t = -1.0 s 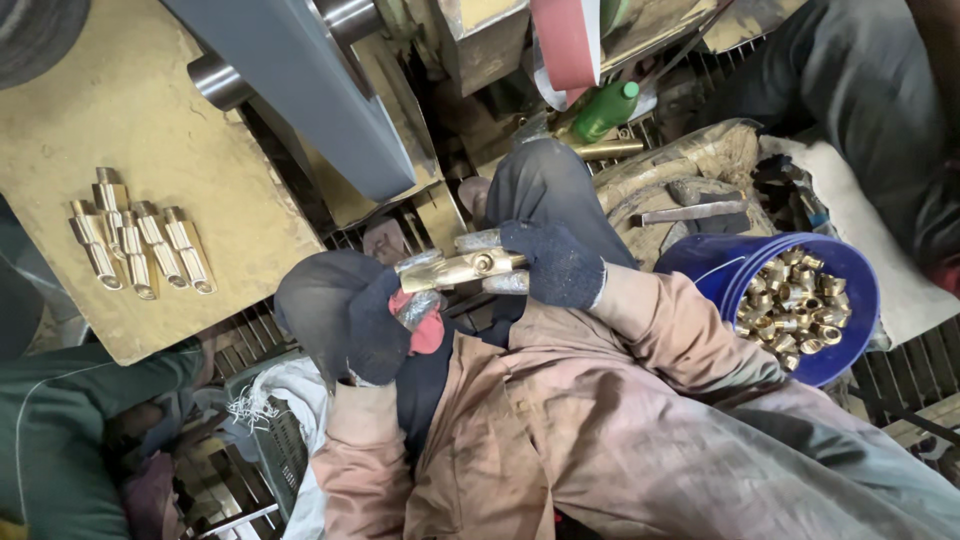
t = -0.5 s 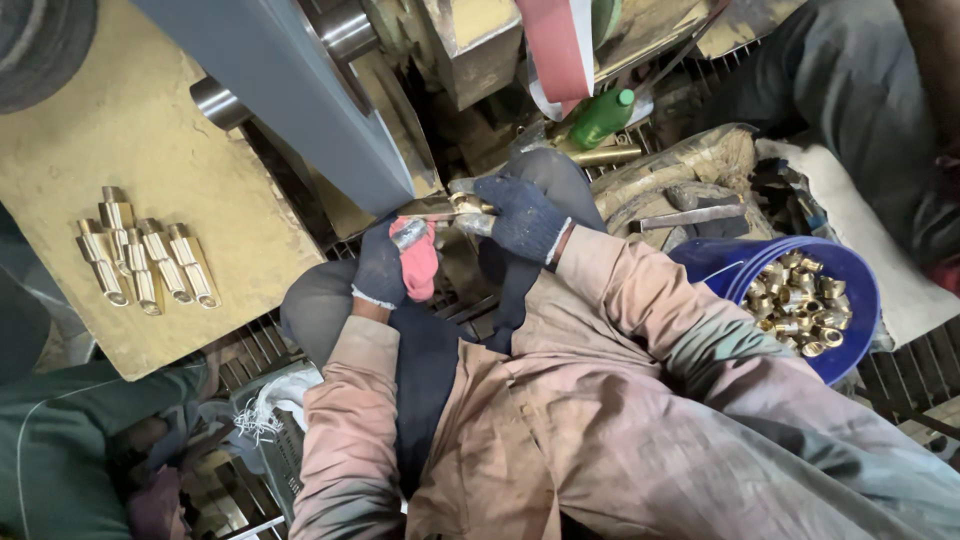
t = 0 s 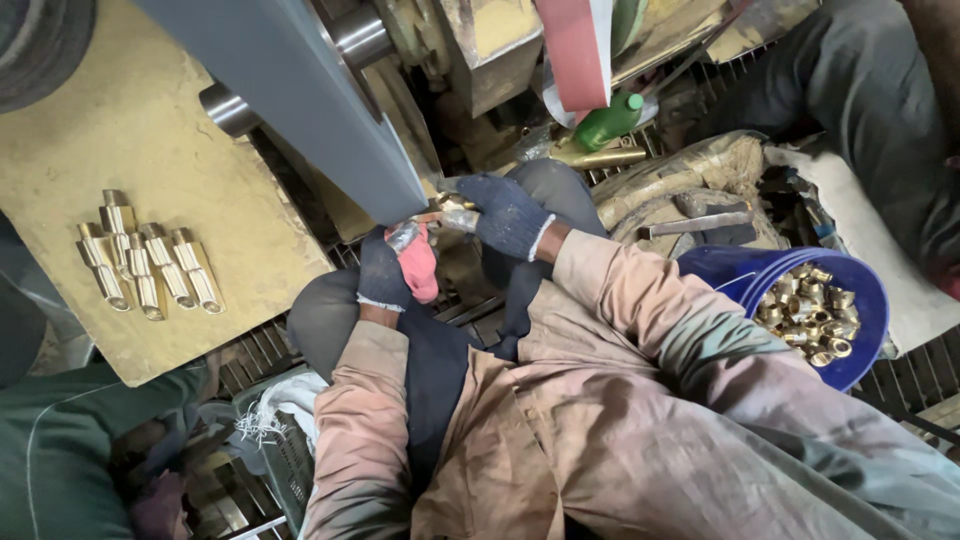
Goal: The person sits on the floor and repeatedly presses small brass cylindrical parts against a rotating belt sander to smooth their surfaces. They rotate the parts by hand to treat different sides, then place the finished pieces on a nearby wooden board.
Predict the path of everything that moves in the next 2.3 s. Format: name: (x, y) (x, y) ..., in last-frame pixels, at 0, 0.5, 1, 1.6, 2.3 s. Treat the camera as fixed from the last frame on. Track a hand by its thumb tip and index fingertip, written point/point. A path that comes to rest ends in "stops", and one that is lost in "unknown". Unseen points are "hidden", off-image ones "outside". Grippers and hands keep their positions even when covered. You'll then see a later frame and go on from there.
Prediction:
left hand: (392, 212)/(390, 213) (431, 214)/(428, 210) (420, 226)/(415, 207) (412, 234)/(416, 210) (431, 247)/(426, 224)

